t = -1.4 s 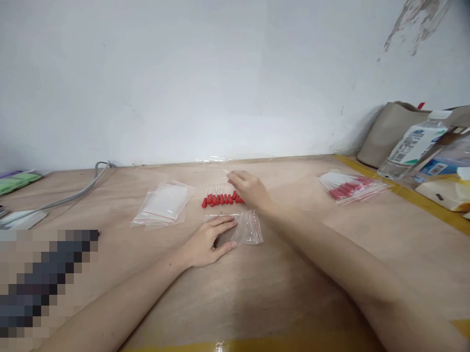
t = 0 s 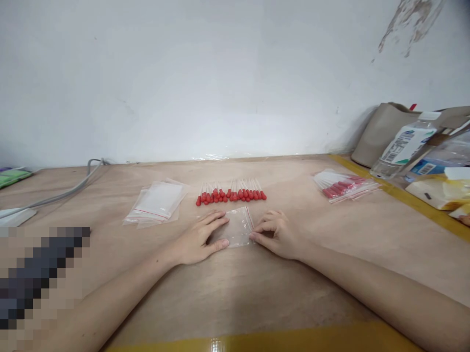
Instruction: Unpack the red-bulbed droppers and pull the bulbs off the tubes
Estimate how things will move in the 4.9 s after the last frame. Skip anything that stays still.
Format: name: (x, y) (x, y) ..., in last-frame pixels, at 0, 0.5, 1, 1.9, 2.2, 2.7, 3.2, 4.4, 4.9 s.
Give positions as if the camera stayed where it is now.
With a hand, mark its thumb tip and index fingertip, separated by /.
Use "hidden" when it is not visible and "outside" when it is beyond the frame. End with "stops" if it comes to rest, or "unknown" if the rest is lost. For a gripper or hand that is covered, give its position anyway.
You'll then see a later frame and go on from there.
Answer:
clear zip bag: (234, 228) (221, 232) (150, 198) hidden hidden hidden hidden hidden hidden
clear zip bag: (337, 185) (337, 181) (329, 181) (227, 239) (228, 243) (230, 243) stops
left hand: (227, 242)/(230, 220) (213, 217)/(206, 218) (158, 189)/(151, 190) (210, 196)/(213, 187) (215, 198)/(217, 190) (238, 251)/(244, 222) (244, 237)/(253, 219) (246, 240)/(246, 244) (233, 224)/(242, 221)
right hand: (251, 237)/(252, 241) (320, 189)/(327, 184) (325, 178)/(326, 179) (245, 241)/(246, 244) (249, 237)/(248, 239) (259, 230)/(253, 231) (256, 226)/(250, 224) (255, 232)/(254, 241) (259, 230)/(249, 232)

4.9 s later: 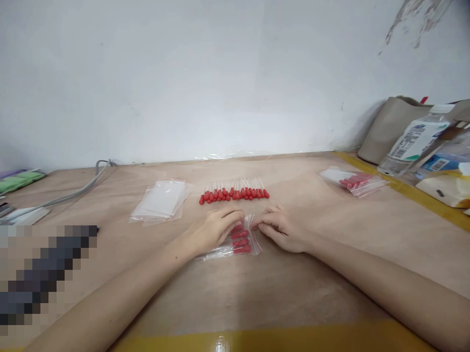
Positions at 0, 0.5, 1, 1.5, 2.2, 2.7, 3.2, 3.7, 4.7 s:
clear zip bag: (233, 242) (236, 232) stops
bunch of red-bulbed droppers: hidden hidden hidden (243, 232) (250, 229) (262, 215) (244, 177) (230, 188) (232, 189)
left hand: (235, 222)/(244, 219) (233, 245)/(235, 220) (236, 245)/(238, 221) (236, 245)/(239, 222) (235, 244)/(240, 225) (235, 243)/(239, 221) (235, 244)/(241, 224) stops
right hand: (261, 227)/(251, 230) (252, 232)/(250, 228) (249, 240)/(245, 227) (250, 235)/(249, 232) (257, 238)/(249, 226) (276, 211)/(270, 208) (247, 177)/(242, 175) (227, 194)/(227, 194) (223, 197)/(226, 190)

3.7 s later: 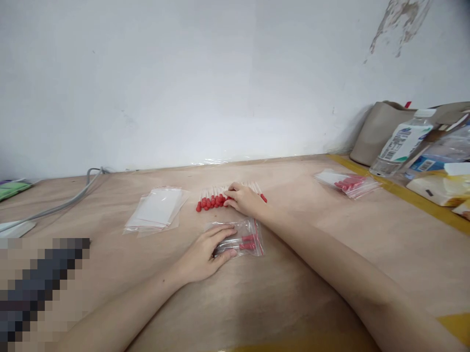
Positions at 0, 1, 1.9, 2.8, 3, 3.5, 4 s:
clear zip bag: (238, 240) (238, 241) (239, 238) (235, 237) (232, 242) (230, 245) (221, 234)
bunch of red-bulbed droppers: (239, 242) (240, 243) (242, 242) (265, 221) (271, 220) (271, 178) (238, 194)
left hand: (235, 252)/(241, 232) (235, 252)/(240, 232) (234, 249)/(241, 231) (231, 252)/(231, 236) (231, 246)/(234, 238) (237, 269)/(253, 249) (236, 256)/(244, 234)
right hand: (225, 200)/(226, 200) (222, 203)/(224, 196) (259, 243)/(254, 237) (273, 223)/(270, 214) (280, 210)/(275, 207) (278, 178)/(278, 171) (241, 195)/(233, 190)

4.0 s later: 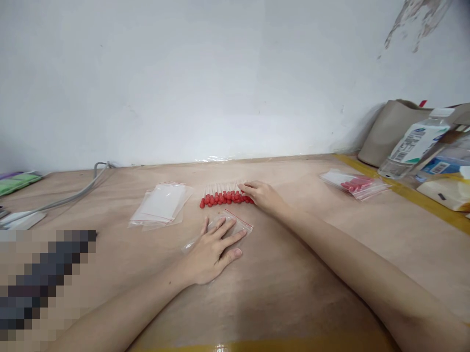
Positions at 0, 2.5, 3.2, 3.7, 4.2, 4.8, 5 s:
clear zip bag: (224, 231) (166, 202) (160, 205) hidden hidden hidden hidden
clear zip bag: (347, 182) (306, 224) (244, 257) (239, 250) (238, 246) (234, 245) (234, 247)
pile of bagged droppers: (356, 185) (356, 185) (355, 197) (355, 206) stops
left hand: (239, 253)/(247, 232) (173, 191)/(171, 186) (242, 264)/(255, 241) (237, 252)/(246, 232) (247, 244)/(254, 226) (250, 237)/(262, 234) (250, 237)/(261, 236)
right hand: (245, 193)/(237, 188) (310, 234)/(292, 221) unknown

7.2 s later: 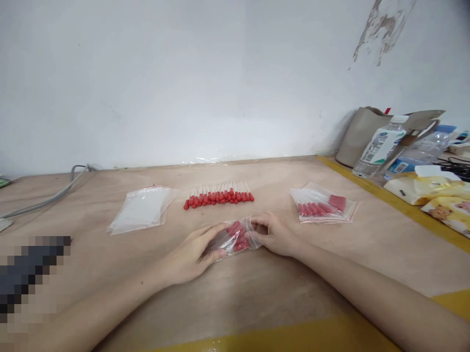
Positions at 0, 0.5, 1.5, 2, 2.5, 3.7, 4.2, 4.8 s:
bunch of red-bulbed droppers: hidden (233, 233) (251, 224) (274, 201) (247, 184) hidden hidden hidden
bunch of red-bulbed droppers: hidden hidden (232, 244) (232, 239) (230, 239) (230, 237) (241, 227) (262, 216)
left hand: (226, 249)/(233, 226) (225, 251)/(230, 227) (221, 249)/(227, 230) (219, 247)/(225, 230) (218, 248)/(225, 230) (219, 249)/(225, 228) (219, 251)/(225, 227) (218, 257)/(225, 232)
right hand: (246, 234)/(248, 235) (244, 239)/(245, 230) (259, 220)/(256, 220) (287, 195)/(285, 192) (251, 187)/(244, 184) (237, 247)/(234, 241) (249, 235)/(247, 227) (269, 213)/(269, 204)

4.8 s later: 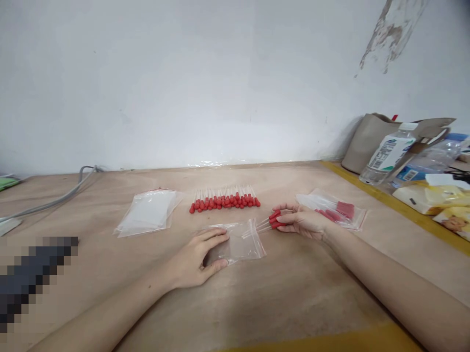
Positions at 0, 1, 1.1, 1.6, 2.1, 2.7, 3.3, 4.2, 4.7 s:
clear zip bag: (236, 242) (218, 236) (218, 236) (217, 236) (221, 238) (216, 250) (153, 208) (150, 213) (150, 213)
bunch of red-bulbed droppers: (269, 222) (257, 197) (255, 198) (259, 198) stops
clear zip bag of droppers: (322, 209) (322, 209) (322, 209) (322, 209) (322, 209) (315, 204) (309, 190) (232, 241) (230, 243)
left hand: (225, 263)/(232, 237) (235, 262)/(242, 239) unknown
right hand: (276, 219)/(275, 209) (262, 199)/(253, 195) (260, 203)/(251, 199) (258, 206)/(259, 191) (256, 246)/(247, 239) (311, 211)/(312, 214) (307, 194)/(305, 198) (258, 224)/(258, 233) (256, 238)/(258, 242)

